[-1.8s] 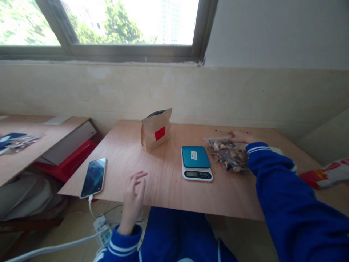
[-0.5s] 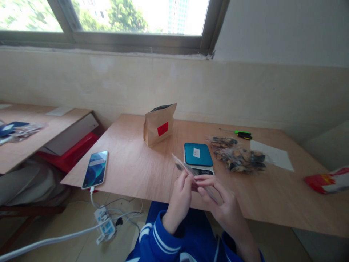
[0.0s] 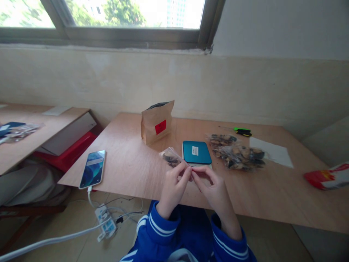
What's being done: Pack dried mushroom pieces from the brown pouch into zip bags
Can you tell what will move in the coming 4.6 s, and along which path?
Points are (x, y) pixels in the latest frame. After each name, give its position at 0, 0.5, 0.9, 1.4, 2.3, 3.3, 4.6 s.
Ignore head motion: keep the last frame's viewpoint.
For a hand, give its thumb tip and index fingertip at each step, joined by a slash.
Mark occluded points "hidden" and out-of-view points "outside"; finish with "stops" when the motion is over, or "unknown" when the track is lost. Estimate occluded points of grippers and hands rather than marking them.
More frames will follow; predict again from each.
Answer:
clear zip bag: (174, 159) (178, 166) (197, 170) (190, 167) (181, 166) (176, 171) (151, 163)
handful of dried mushroom pieces: hidden hidden hidden hidden hidden (188, 175) (198, 167)
left hand: (191, 168)/(191, 178) (192, 172)/(193, 183) (190, 180)/(188, 197) (176, 166)/(183, 161) (170, 166)/(174, 160) (165, 162)/(168, 161) (146, 159)/(147, 160)
right hand: (192, 172)/(190, 172) (194, 171)/(195, 173) (216, 164)/(217, 166) (208, 165)/(209, 165) (192, 168)/(192, 157) (181, 176)/(182, 168) (202, 162)/(200, 159)

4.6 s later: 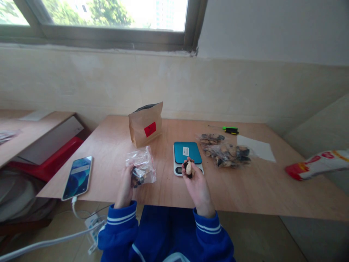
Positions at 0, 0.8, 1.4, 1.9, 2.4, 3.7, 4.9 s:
brown paper pouch with red label: (146, 125) (146, 125) (161, 138) (157, 148) (155, 146) (157, 129) (157, 129)
clear zip bag: (141, 167) (133, 169) (126, 171) (126, 171) (126, 171) (147, 166) (156, 161)
handful of dried mushroom pieces: (188, 168) (198, 169) (200, 171) (178, 154) (167, 141) hidden hidden
left hand: (136, 164)/(138, 164) (149, 128)/(143, 111) (158, 145)/(166, 138) (153, 161)/(164, 158) (151, 151)/(159, 151) (141, 161)/(137, 159) (141, 156)/(146, 151)
right hand: (192, 163)/(190, 160) (202, 163)/(201, 159) (205, 165)/(202, 158) (171, 160)/(170, 145) (164, 145)/(152, 135) (164, 160)/(163, 158) (165, 162)/(167, 159)

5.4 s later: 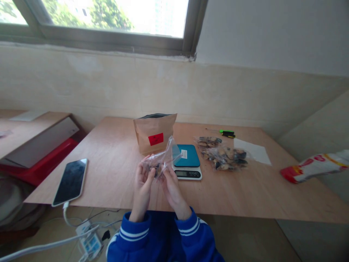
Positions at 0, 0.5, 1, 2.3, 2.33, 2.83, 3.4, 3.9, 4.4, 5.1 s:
brown paper pouch with red label: (155, 132) (155, 132) (155, 132) (151, 142) (151, 142) (151, 141) (156, 134) (154, 131) (155, 133) (156, 136)
clear zip bag: (160, 162) (157, 157) (147, 165) (142, 169) (142, 169) (141, 170) (144, 170) (143, 164) (143, 158) (135, 155)
tan dried mushroom piece: hidden (164, 172) (176, 140) hidden hidden hidden hidden hidden hidden hidden
left hand: (155, 169)/(150, 158) (151, 166)/(145, 162) (140, 174)/(135, 172) (131, 178)/(126, 174) (131, 178)/(126, 174) (131, 179)/(127, 175) (134, 179)/(130, 174) (139, 176)/(132, 165) (134, 173)/(138, 171) (134, 172)/(137, 167)
right hand: (162, 166)/(162, 162) (167, 168)/(166, 166) (178, 138)/(178, 137) (159, 136)/(156, 137) (159, 136)/(156, 137) (159, 135)/(154, 138) (154, 127)/(152, 128) (153, 130)/(156, 130) unknown

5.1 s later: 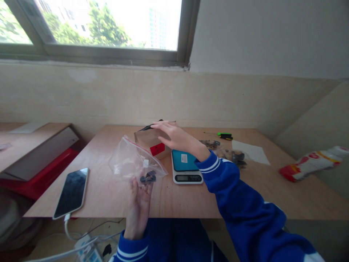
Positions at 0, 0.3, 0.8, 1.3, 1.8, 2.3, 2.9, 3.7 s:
clear zip bag: (136, 162) (135, 162) (155, 178) (161, 186) (163, 188) (162, 186) (136, 188) (138, 187)
dark dried mushroom pieces: hidden hidden hidden hidden hidden (172, 188) (181, 148) (160, 125)
left hand: (136, 179)/(138, 173) (137, 180)/(134, 178) (148, 180)/(141, 178) (153, 180)/(151, 179) (152, 180)/(154, 177) (149, 178)/(151, 176) (123, 182)/(126, 179) (127, 184)/(129, 182)
right hand: (160, 137)/(150, 130) (159, 160)/(154, 162) (153, 188)/(149, 179) (152, 205)/(153, 186) (154, 203)/(154, 180) (160, 193)/(160, 185) (181, 154)/(179, 148) (168, 122)/(163, 126)

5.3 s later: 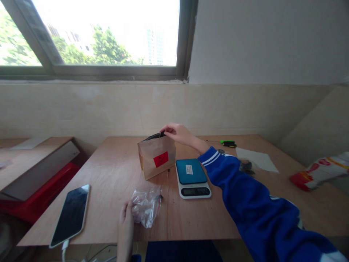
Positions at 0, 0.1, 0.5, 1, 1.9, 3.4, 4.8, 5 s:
clear zip bag: (146, 207) (144, 206) (135, 204) (132, 186) stops
clear zip bag: hidden hidden hidden (229, 171) (229, 171) (228, 169) (195, 206) (186, 201)
dark dried mushroom pieces: (160, 198) (160, 198) (160, 198) (160, 193) (163, 183) hidden hidden hidden
right hand: (165, 133)/(161, 133) (164, 133)/(161, 136) (170, 143)/(165, 147) (158, 199)/(154, 187) (162, 188)/(159, 186) (230, 178)/(228, 160) (209, 188)/(210, 186) (192, 205)/(189, 203)

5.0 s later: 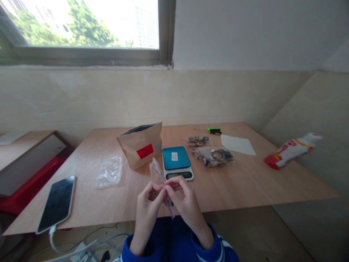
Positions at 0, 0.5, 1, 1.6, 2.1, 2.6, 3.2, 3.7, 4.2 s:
clear zip bag: (162, 182) (160, 179) (157, 183) (183, 196) (165, 188) (170, 192) (162, 187) (151, 185) (143, 187)
tan dried mushroom piece: hidden hidden hidden hidden hidden hidden (174, 181) (171, 142) (141, 124)
left hand: (169, 188)/(165, 193) (170, 191)/(165, 197) (167, 190)/(167, 197) (157, 191)/(161, 185) (151, 189)/(162, 181) (160, 191)/(162, 183) (151, 186)/(157, 183) (136, 186)/(145, 182) (127, 188)/(136, 185)
right hand: (169, 185)/(168, 184) (168, 187)/(163, 187) (169, 190)/(166, 195) (196, 174)/(193, 176) (179, 185)/(177, 183) (166, 196)/(167, 185) (169, 190)/(173, 176) (167, 150)/(172, 130) (144, 130)/(134, 121)

